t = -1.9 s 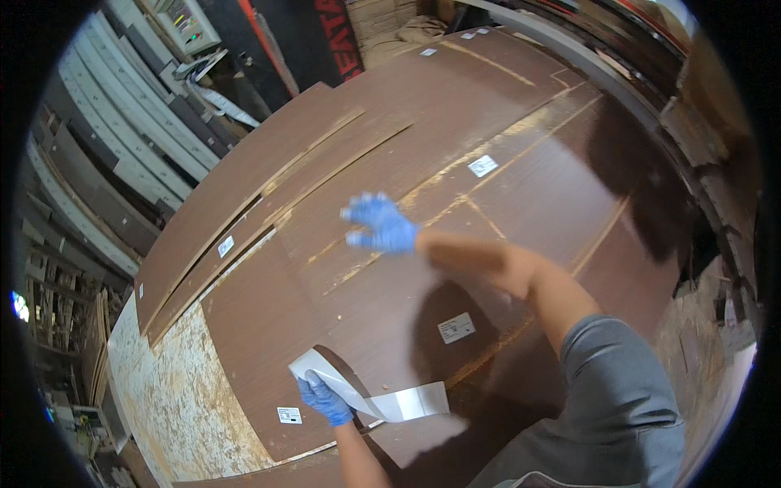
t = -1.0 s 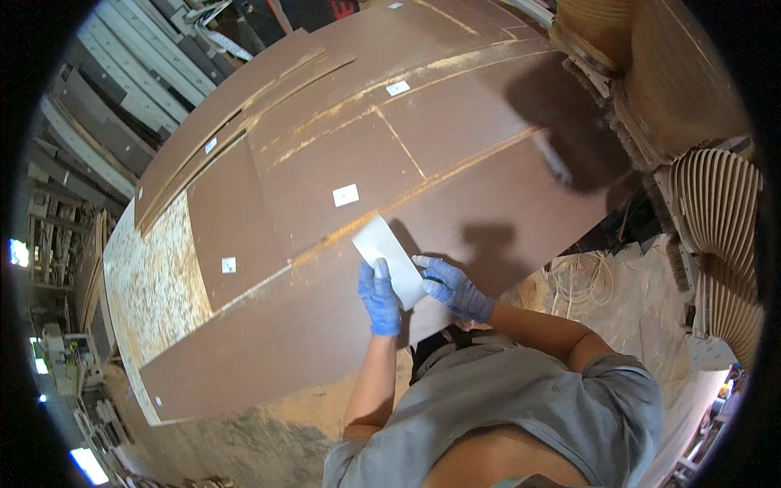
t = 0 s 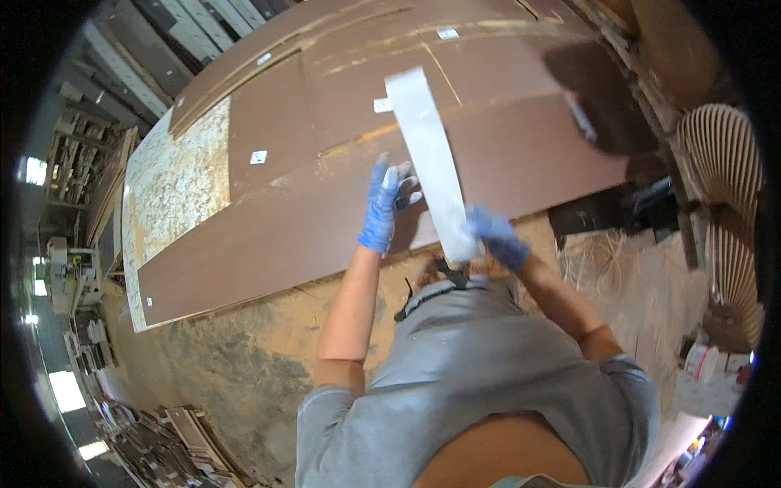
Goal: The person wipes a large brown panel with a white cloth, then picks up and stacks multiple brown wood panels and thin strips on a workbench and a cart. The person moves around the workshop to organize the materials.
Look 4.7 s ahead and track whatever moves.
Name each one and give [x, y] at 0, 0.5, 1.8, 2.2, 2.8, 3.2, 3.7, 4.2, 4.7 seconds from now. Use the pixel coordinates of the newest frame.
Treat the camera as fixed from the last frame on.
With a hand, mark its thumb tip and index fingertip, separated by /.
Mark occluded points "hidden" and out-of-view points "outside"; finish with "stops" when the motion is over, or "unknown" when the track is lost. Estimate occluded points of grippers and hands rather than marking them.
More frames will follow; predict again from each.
white label backing strip: [431, 159] [418, 172] [418, 145] [409, 153] [409, 157] [404, 146] [333, 186] [393, 181] [387, 189]
long wide brown panel: [348, 205] [348, 205] [348, 205] [348, 205] [348, 205] [423, 203] [371, 215] [388, 225] [388, 225]
white printed sticker: hidden [420, 215] [439, 162] [480, 83] [500, 80] stops
white printed sticker: hidden [425, 229] [448, 182] [436, 176] [434, 183] [424, 169] [352, 204] [438, 212] [429, 221]
left hand: [399, 174]/[398, 160] [410, 190]/[417, 187] [419, 140]/[422, 155] [404, 141]/[409, 155] [401, 147]/[401, 154] [397, 134]/[386, 141] [325, 176]/[319, 184] [400, 179]/[387, 174] [394, 186]/[381, 184]
right hand: [465, 224]/[457, 214] [437, 178]/[432, 162] [445, 153]/[440, 153] [487, 84]/[487, 83] [545, 123]/[554, 117] [596, 188]/[590, 190] [513, 219]/[503, 226] [623, 167]/[626, 166] [653, 163]/[660, 163]

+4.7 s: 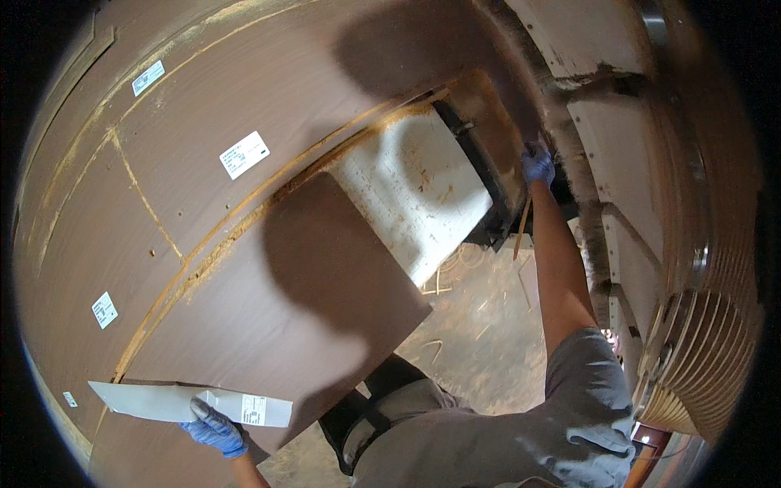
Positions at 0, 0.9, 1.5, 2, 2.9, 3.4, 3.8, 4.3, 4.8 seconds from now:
white label backing strip: [189, 404] [188, 404] [188, 387] outside outside [200, 465] [209, 454] [185, 437] [236, 478]
narrow brown panel with holes: [519, 91] [519, 91] [463, 122] [239, 338] outside outside outside outside outside
thin wood offcut strip: [525, 213] [465, 87] hidden hidden hidden hidden hidden hidden hidden
white printed sticker: [254, 410] [259, 407] [260, 393] hidden hidden [244, 399] [238, 406] [230, 424] [235, 466]
left hand: [193, 401]/[179, 396] [198, 399]/[183, 392] [202, 384]/[189, 378] outside/[187, 482] [187, 478]/[192, 459] [200, 475]/[198, 455] [210, 458]/[207, 440] [210, 439]/[205, 424] [220, 482]/[215, 462]
right hand: [525, 155]/[534, 150] [504, 173]/[514, 164] [462, 207]/[462, 192] [352, 386]/[336, 358] outside [245, 403]/[245, 383] [258, 428]/[233, 397] [239, 425]/[231, 389] [184, 306]/[171, 270]

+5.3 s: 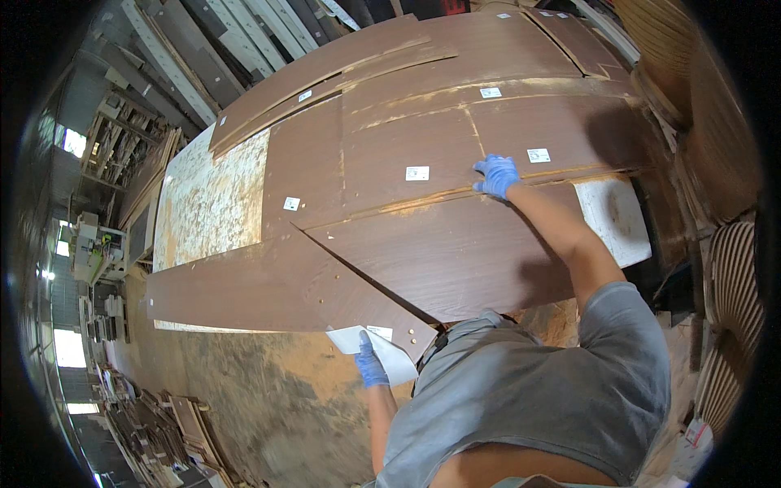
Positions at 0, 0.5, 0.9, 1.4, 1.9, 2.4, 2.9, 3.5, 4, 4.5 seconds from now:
white label backing strip: [376, 348] [384, 344] [382, 349] [380, 378] [361, 418] [329, 453] [304, 460] [272, 480] [239, 475] [224, 476]
narrow brown panel with holes: [342, 293] [338, 297] [331, 298] [315, 359] [302, 425] [281, 465] [267, 474] [245, 483] [217, 471] [207, 474]
rectangular brown panel: [408, 156] [407, 160] [397, 200] [405, 207] [342, 259] [281, 327] [257, 373] [254, 376] [225, 381] [207, 406]
white printed sticker: [381, 333] [396, 328] [390, 334] [384, 359] [362, 402] [327, 441] [299, 457] [268, 475] [235, 465] [222, 472]
left hand: [362, 334]/[364, 330] [372, 333]/[374, 330] [368, 339]/[366, 335] [364, 371]/[363, 369] [347, 417]/[349, 414] [317, 456]/[323, 453] [297, 469]/[303, 464] [264, 483]/[272, 482] [233, 473]/[238, 470] [219, 477]/[223, 475]
right hand: [478, 181]/[481, 170] [480, 186]/[480, 164] [459, 239]/[461, 219] [450, 193]/[451, 167] [353, 247]/[353, 244] [276, 328]/[283, 323] [236, 378]/[240, 376] [237, 379]/[241, 382] [209, 389]/[214, 392] [191, 414]/[195, 413]

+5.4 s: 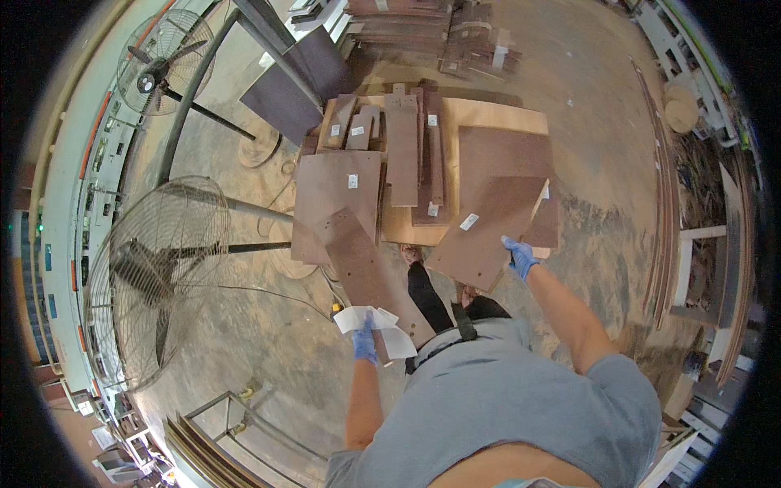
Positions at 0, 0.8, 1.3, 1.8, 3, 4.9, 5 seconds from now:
white label backing strip: [376, 327] [338, 259] [398, 270] [401, 282] [465, 229] [646, 398] [647, 401]
narrow brown panel with holes: [370, 278] [347, 184] [455, 175] [440, 166] [460, 147] hidden hidden
rectangular brown panel: [488, 232] [327, 213] [327, 213] [327, 213] hidden hidden hidden
white printed sticker: [388, 317] [426, 261] [448, 227] [436, 205] [454, 187] hidden hidden
left hand: [368, 312]/[369, 310] [342, 256]/[341, 256] [398, 268]/[391, 273] [404, 288]/[396, 281] [467, 244]/[461, 248] [658, 401]/[654, 400] [657, 407]/[653, 404]
right hand: [502, 237]/[504, 242] [370, 222]/[371, 234] [461, 210]/[469, 213] [448, 189]/[458, 190] [465, 251]/[470, 248] [646, 420]/[643, 418] [644, 424]/[640, 421]

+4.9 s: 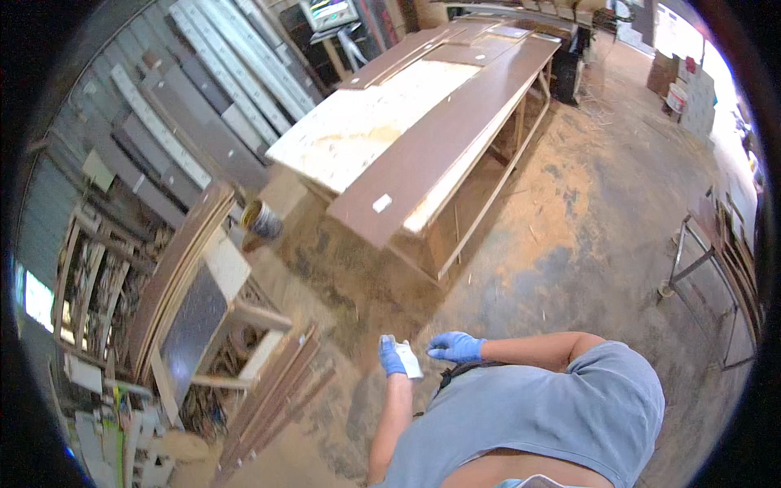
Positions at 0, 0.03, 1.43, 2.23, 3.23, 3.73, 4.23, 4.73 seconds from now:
white label backing strip: [405, 359] [402, 350] [307, 322] [311, 261] hidden hidden [197, 264] hidden
long wide brown panel: [464, 120] [464, 120] [346, 168] [321, 186] [257, 187] [230, 205] [188, 237] [182, 241]
left hand: [381, 338]/[385, 335] [382, 325]/[384, 324] [282, 296]/[289, 299] [295, 251]/[298, 252] [252, 202]/[262, 206] [237, 211]/[240, 213] [185, 267]/[191, 268] [199, 255]/[201, 262]
right hand: [430, 358]/[428, 351] [432, 348]/[432, 342] [360, 241]/[365, 239] [323, 188]/[329, 185] [285, 150]/[295, 151] [251, 170]/[259, 169] [193, 213]/[194, 215] [235, 206]/[233, 205]

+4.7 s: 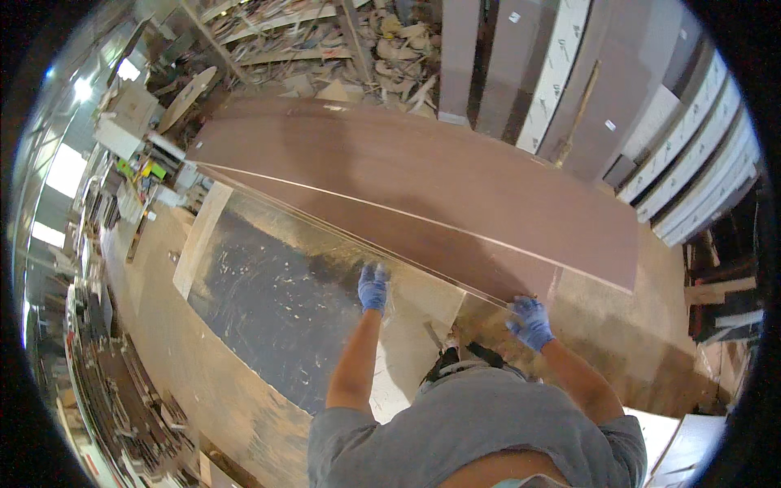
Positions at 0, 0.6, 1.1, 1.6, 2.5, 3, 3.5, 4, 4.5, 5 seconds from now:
white label backing strip: hidden hidden [466, 302] [442, 285] [588, 326] [536, 267] hidden hidden hidden hidden
long wide brown panel: [397, 171] [418, 160] [439, 210] [465, 210] [551, 209] [551, 209] hidden hidden hidden hidden
left hand: [380, 267]/[373, 262] [434, 273]/[423, 268] [461, 259]/[441, 256] [439, 247]/[424, 241] [588, 309]/[598, 309] [542, 252]/[539, 244] [561, 264]/[558, 256] [633, 302]/[632, 298] [663, 327]/[660, 325] [689, 388]/[687, 386]
right hand: [511, 323]/[514, 305] [625, 251]/[629, 254] [599, 312]/[598, 314] [570, 294]/[564, 296] [605, 343]/[600, 340] [605, 380]/[599, 380] [632, 357]/[628, 360] [668, 408]/[666, 406] [665, 422]/[662, 415] [640, 414]/[636, 412]

